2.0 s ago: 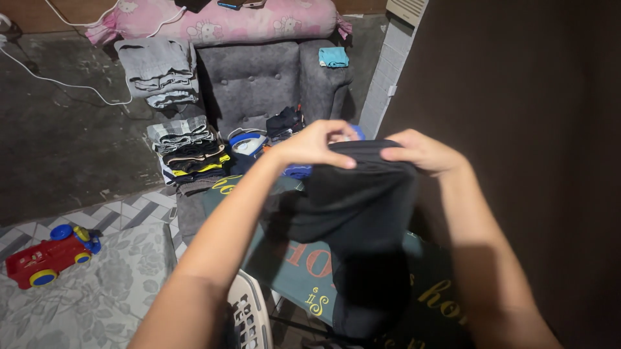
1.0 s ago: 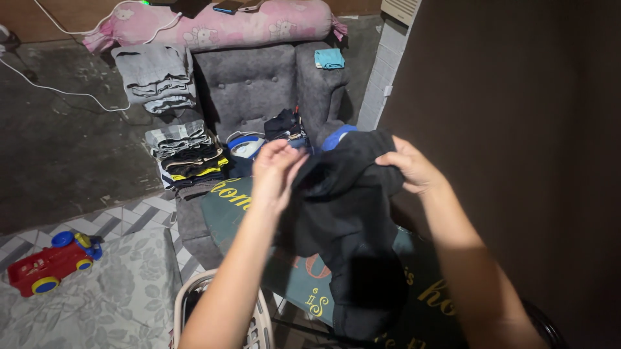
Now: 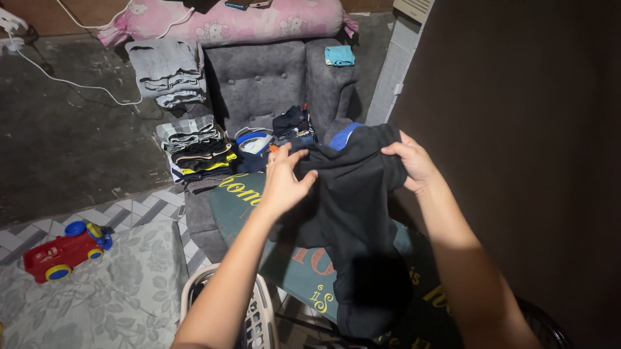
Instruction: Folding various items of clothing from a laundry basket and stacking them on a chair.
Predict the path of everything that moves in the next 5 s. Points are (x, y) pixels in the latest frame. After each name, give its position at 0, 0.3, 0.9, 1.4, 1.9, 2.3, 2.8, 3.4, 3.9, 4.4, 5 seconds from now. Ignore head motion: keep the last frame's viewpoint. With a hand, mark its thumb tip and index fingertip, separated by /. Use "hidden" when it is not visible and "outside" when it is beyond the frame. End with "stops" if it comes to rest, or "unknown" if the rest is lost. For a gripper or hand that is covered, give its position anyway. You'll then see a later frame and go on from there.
black shorts: (353, 221) (357, 221) (364, 218) (356, 213) (357, 229) (351, 232) (340, 230) (340, 211) (375, 212) (367, 203) (342, 208)
left hand: (316, 178)/(307, 156) (348, 188)/(337, 158) (357, 199)/(348, 178) (301, 170)/(304, 160) (363, 216)/(375, 203) (331, 239)/(342, 220) (323, 182)/(330, 164) (263, 144)/(275, 121) (323, 162)/(337, 127) (291, 107)/(294, 102) (357, 138)/(375, 117)
right hand: (385, 150)/(375, 133) (372, 148)/(359, 131) (393, 134)/(383, 120) (390, 139)/(382, 124) (359, 170)/(345, 157) (349, 175)/(332, 162) (353, 177)/(330, 158) (408, 170)/(419, 177) (426, 131)/(424, 138) (467, 141)/(470, 150) (387, 148)/(361, 122)

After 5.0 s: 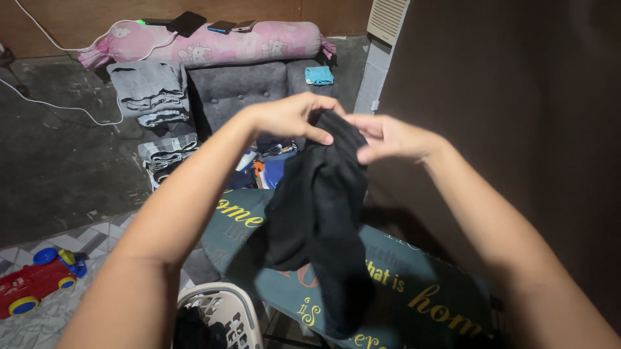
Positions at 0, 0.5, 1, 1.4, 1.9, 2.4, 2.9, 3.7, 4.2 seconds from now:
black shorts: (322, 208) (327, 179) (337, 98) (375, 145) (467, 170) (325, 249) (304, 246) (297, 249) (300, 252)
left hand: (332, 144)/(348, 124) (274, 99)/(294, 96) (292, 38)/(299, 26) (335, 46)/(357, 17) (372, 94)/(384, 76) (245, 200)/(254, 196) (248, 241)/(243, 224) (263, 294)/(290, 274) (252, 295)/(240, 279)
right hand: (359, 150)/(335, 129) (390, 124)/(397, 106) (429, 72)/(442, 72) (474, 73)/(482, 66) unknown

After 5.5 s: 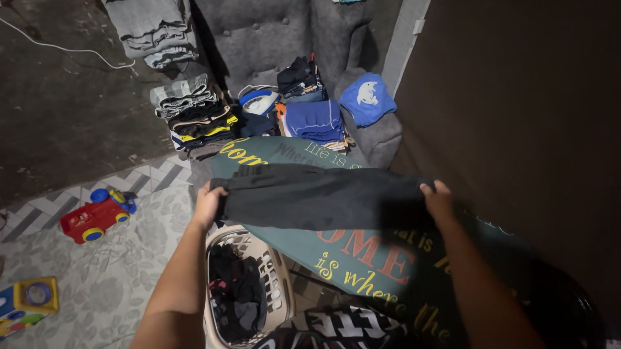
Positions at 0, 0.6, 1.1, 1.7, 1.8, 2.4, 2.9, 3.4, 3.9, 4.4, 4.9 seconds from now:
black shorts: (325, 198) (330, 199) (331, 196) (327, 204) (325, 204) (338, 214) (311, 206) (301, 207) (303, 210) (303, 210) (278, 159)
left hand: (227, 192)/(229, 185) (251, 168)/(233, 170) (252, 166)/(228, 170) (286, 190)/(263, 167) (323, 219)/(309, 185) (357, 232)/(360, 218) (281, 198)/(282, 192) (268, 192)/(253, 184) (272, 186)/(252, 187) (272, 180)/(257, 193) (349, 212)/(340, 190)
right hand: (421, 185)/(432, 180) (414, 188)/(432, 187) (418, 206)/(425, 206) (410, 210)/(426, 221) (403, 209)/(421, 216) (428, 213)/(426, 217) (293, 218)/(296, 197) (311, 222)/(316, 196) (324, 207)/(327, 185) (307, 200)/(309, 196) (339, 167)/(308, 167)

